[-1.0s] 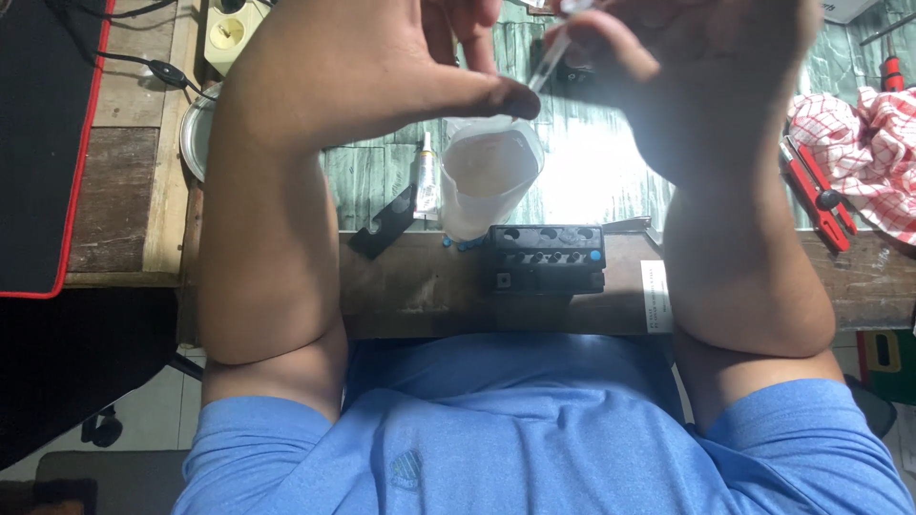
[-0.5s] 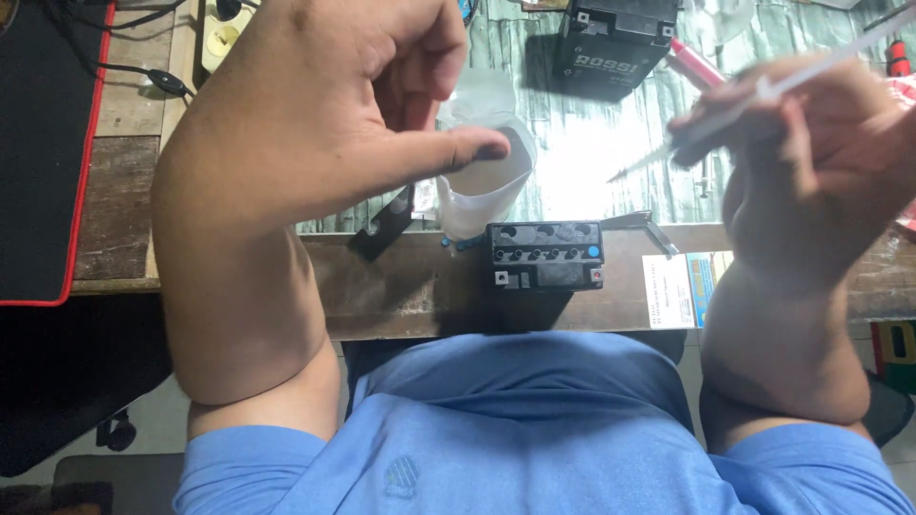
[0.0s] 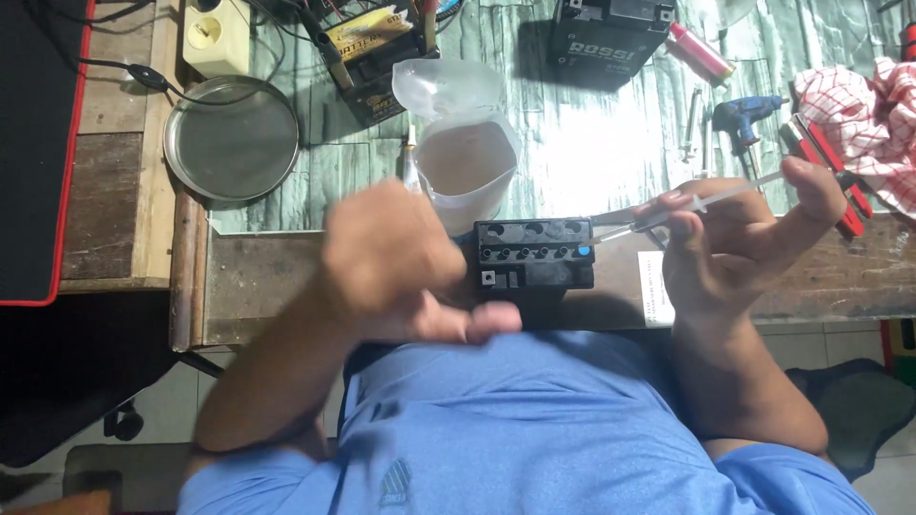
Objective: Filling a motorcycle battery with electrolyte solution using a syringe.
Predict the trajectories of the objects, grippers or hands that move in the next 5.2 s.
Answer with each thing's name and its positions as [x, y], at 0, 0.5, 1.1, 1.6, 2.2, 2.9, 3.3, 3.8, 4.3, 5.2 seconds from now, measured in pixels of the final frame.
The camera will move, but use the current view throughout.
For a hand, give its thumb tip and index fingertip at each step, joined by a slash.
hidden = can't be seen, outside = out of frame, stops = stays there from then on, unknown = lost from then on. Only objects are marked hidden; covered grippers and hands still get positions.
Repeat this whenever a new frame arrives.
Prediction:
clear plastic syringe: [681, 210] [659, 236] [648, 245] [641, 245] [712, 225] [522, 32] [504, 65] [495, 69] [491, 78] [503, 73]
left hand: [514, 313]/[429, 281] [521, 326]/[470, 307] [519, 327]/[468, 311] [517, 323]/[467, 311] [478, 386]/[412, 349] [527, 102]/[489, 41] [515, 99]/[501, 63] [504, 94]/[480, 89] [508, 109]/[476, 104] [509, 116]/[477, 108]
right hand: [677, 210]/[778, 178] [660, 234]/[744, 225] [655, 243]/[730, 241] [649, 246]/[682, 245] [732, 213]/[799, 217] [510, 42]/outside [496, 43]/[535, 9] [486, 50]/[524, 19] [493, 2]/[514, 30] outside/[534, 16]

